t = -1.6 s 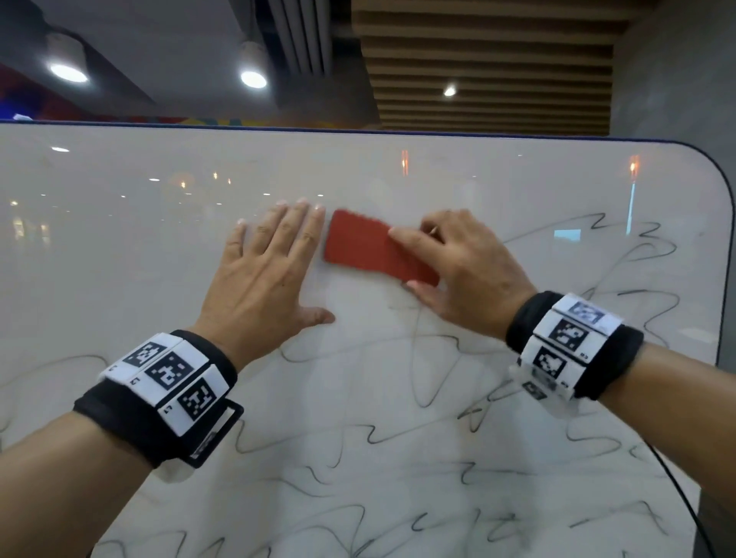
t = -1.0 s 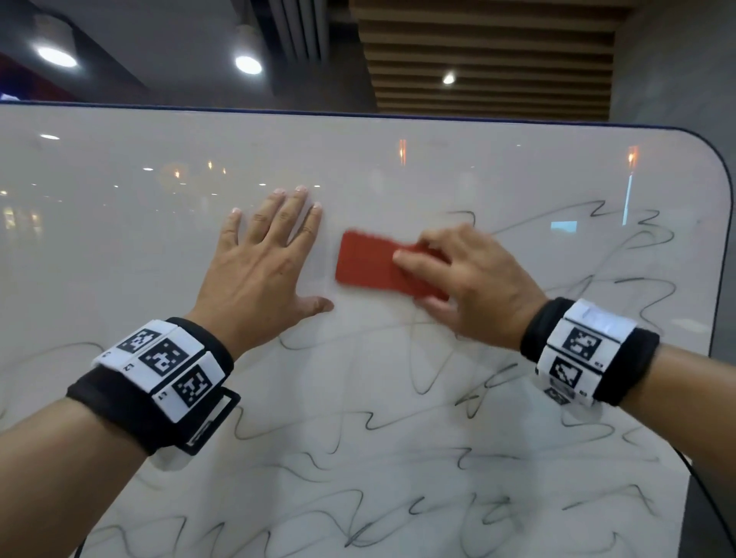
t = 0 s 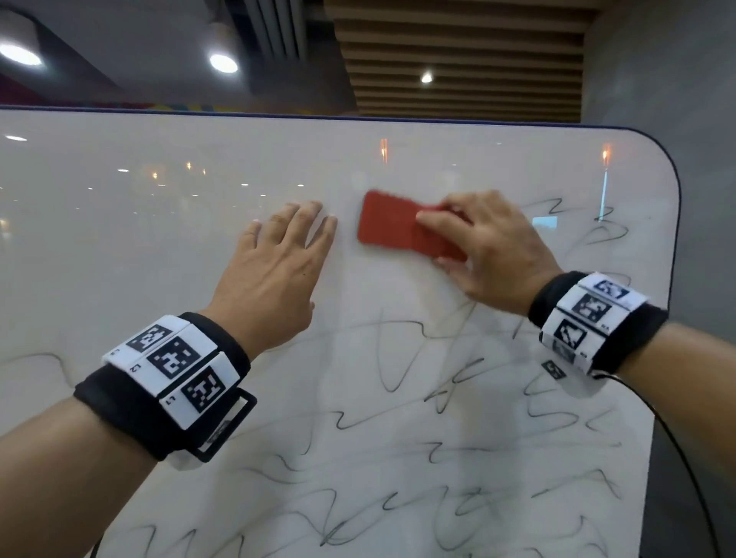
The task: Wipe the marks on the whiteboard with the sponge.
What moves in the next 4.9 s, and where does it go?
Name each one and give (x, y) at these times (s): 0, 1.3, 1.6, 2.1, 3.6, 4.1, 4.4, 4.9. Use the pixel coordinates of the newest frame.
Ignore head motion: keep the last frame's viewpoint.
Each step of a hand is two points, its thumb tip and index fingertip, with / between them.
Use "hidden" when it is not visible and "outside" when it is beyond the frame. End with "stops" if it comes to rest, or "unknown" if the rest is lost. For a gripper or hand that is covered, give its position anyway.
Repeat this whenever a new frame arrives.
red sponge eraser: (413, 227) (445, 256) (450, 261) (469, 247) (460, 284) (473, 257) (462, 287) (481, 250)
left hand: (316, 298)/(329, 210) (357, 319)/(371, 225) (355, 330)/(371, 234) (357, 330)/(372, 233) (380, 319)/(390, 233) (378, 322)/(389, 235) (386, 313)/(393, 234) (403, 303)/(411, 223)
right hand: (440, 261)/(425, 215) (469, 291)/(458, 249) (476, 290)/(462, 252) (493, 278)/(482, 238) (490, 308)/(472, 271) (499, 289)/(488, 248) (492, 311)/(476, 275) (499, 287)/(496, 243)

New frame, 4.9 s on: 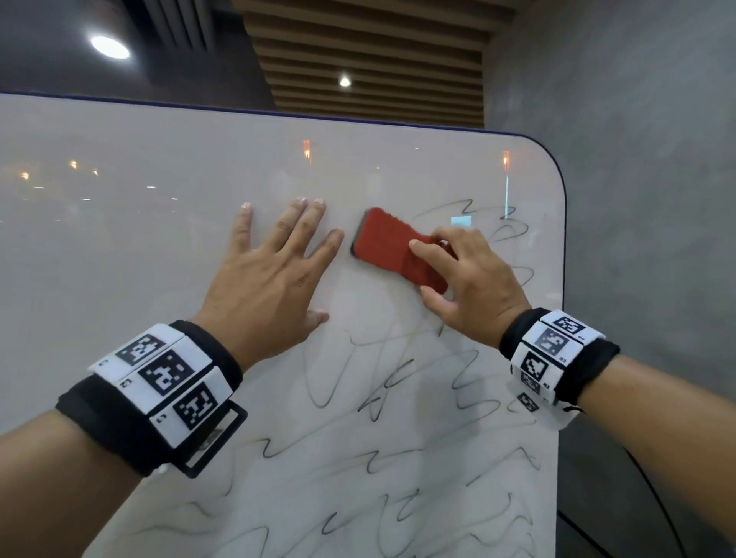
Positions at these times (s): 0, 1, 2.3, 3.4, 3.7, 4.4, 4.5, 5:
red sponge eraser: (403, 251) (408, 263) (430, 263) (450, 257) (460, 238) (482, 223) (458, 254) (484, 231)
left hand: (328, 312)/(330, 226) (364, 298)/(370, 210) (392, 291)/(398, 196) (404, 294)/(411, 201) (408, 296)/(417, 202) (413, 297)/(433, 195) (413, 297)/(433, 195) (419, 298)/(444, 200)
right hand: (422, 287)/(417, 244) (433, 299)/(423, 257) (454, 296)/(444, 255) (474, 288)/(464, 249) (474, 279)/(471, 237) (489, 264)/(493, 223) (479, 289)/(474, 249) (501, 265)/(494, 227)

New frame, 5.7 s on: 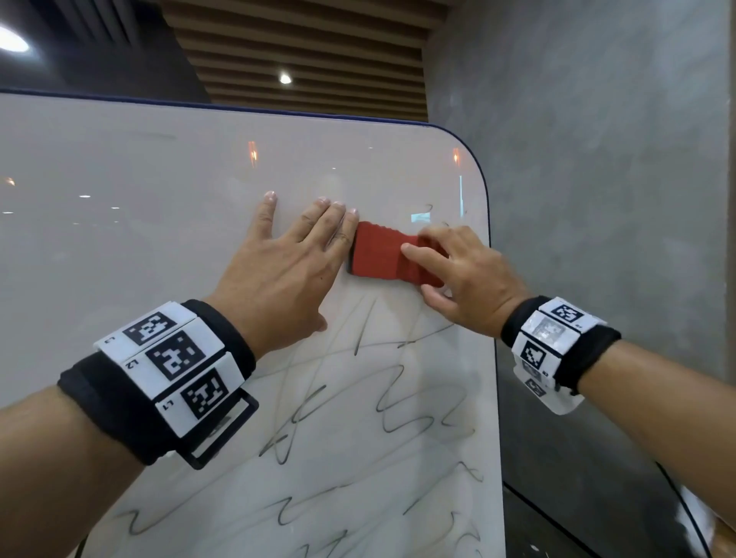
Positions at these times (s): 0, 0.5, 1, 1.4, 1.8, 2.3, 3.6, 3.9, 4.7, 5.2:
red sponge eraser: (397, 254) (423, 208) (400, 259) (388, 284) (381, 308) (375, 333) (449, 269) (415, 341) (402, 337) (406, 398)
left hand: (330, 318)/(349, 204) (332, 318)/(352, 207) (333, 319)/(349, 210) (327, 325)/(344, 218) (325, 326)/(342, 219) (326, 339)/(342, 232) (322, 360)/(331, 273) (325, 367)/(336, 284) (320, 407)/(332, 320) (332, 434)/(336, 348)
right hand: (424, 287)/(409, 248) (441, 249)/(436, 205) (420, 299)/(413, 258) (408, 326)/(401, 282) (403, 346)/(396, 303) (410, 356)/(391, 323) (461, 308)/(464, 270) (443, 367)/(427, 334) (422, 371)/(412, 333) (429, 426)/(416, 390)

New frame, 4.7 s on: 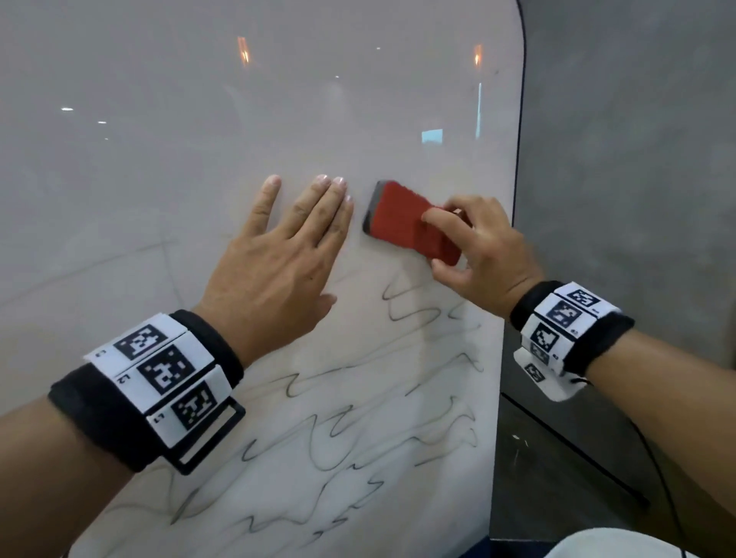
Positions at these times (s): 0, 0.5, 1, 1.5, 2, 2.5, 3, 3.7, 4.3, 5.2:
red sponge eraser: (414, 223) (414, 290) (420, 323) (461, 274) (417, 301) (380, 328) (355, 296) (323, 317) (298, 313) (318, 273)
left hand: (325, 292)/(336, 196) (338, 318)/(341, 229) (344, 325)/(344, 244) (353, 335)/(354, 256) (357, 340)/(360, 264) (335, 357)/(329, 266) (296, 374)/(269, 270) (262, 387)/(230, 281) (251, 387)/(218, 282) (252, 391)/(209, 280)
right hand: (434, 261)/(425, 218) (436, 318)/(425, 281) (448, 335)/(429, 307) (475, 307)/(473, 269) (428, 340)/(428, 298) (403, 355)/(389, 316) (373, 338)/(367, 290) (339, 360)/(332, 310) (320, 355)/(307, 305) (314, 320)/(326, 272)

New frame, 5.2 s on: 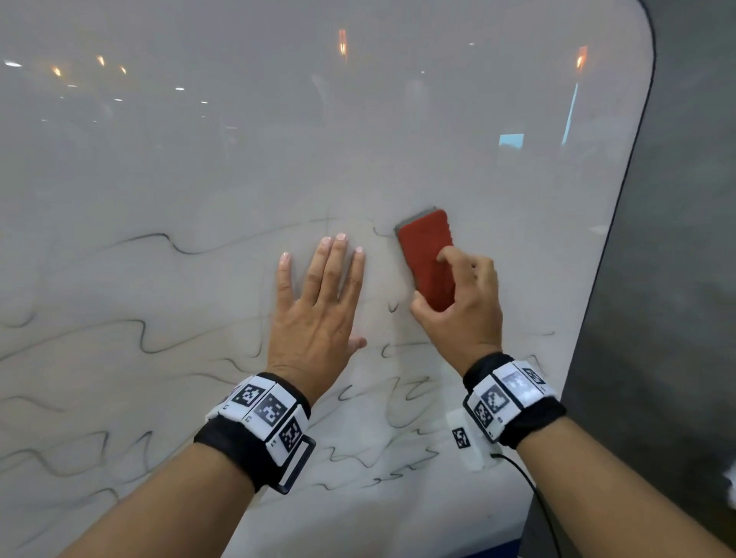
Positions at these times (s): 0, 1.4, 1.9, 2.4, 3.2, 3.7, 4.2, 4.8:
red sponge eraser: (429, 259) (400, 275) (420, 289) (437, 243) (389, 243) (365, 257) (338, 266) (339, 280)
left hand: (358, 344)/(349, 251) (360, 327)/(347, 229) (358, 328)/(347, 229) (340, 332)/(329, 235) (321, 334)/(307, 243) (312, 335)/(291, 246) (304, 330)/(281, 237) (304, 330)/(274, 235)
right hand: (418, 296)/(437, 259) (390, 311)/(405, 271) (404, 322)/(424, 287) (414, 273)/(440, 241) (374, 279)/(392, 244) (342, 288)/(364, 250) (328, 300)/(340, 262) (321, 311)/(340, 274)

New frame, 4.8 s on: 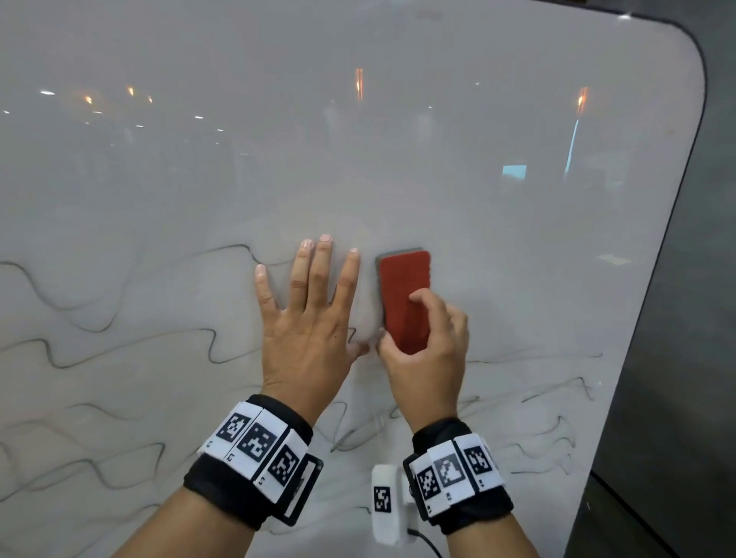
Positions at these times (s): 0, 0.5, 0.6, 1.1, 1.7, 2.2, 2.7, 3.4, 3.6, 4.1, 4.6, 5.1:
red sponge eraser: (406, 300) (406, 299) (442, 289) (393, 281) (401, 274) (343, 282) (361, 317) (319, 326) (351, 318) (295, 324) (298, 282) (276, 279)
left hand: (363, 351)/(342, 253) (356, 348)/(337, 254) (353, 351)/(332, 256) (348, 347)/(326, 258) (326, 349)/(300, 252) (300, 355)/(259, 255) (295, 357)/(257, 255) (279, 362)/(249, 260) (267, 368)/(241, 263) (249, 374)/(229, 270) (239, 362)/(210, 248) (231, 351)/(195, 245)
right hand: (383, 333)/(409, 294) (388, 330)/(411, 296) (415, 314)/(446, 284) (366, 312)/(391, 277) (384, 305)/(405, 272) (327, 314)/(343, 279) (337, 346)/(360, 315) (299, 354)/(322, 321) (314, 346)/(349, 311) (268, 365)/(289, 319) (283, 327)/(298, 279) (252, 321)/(273, 271)

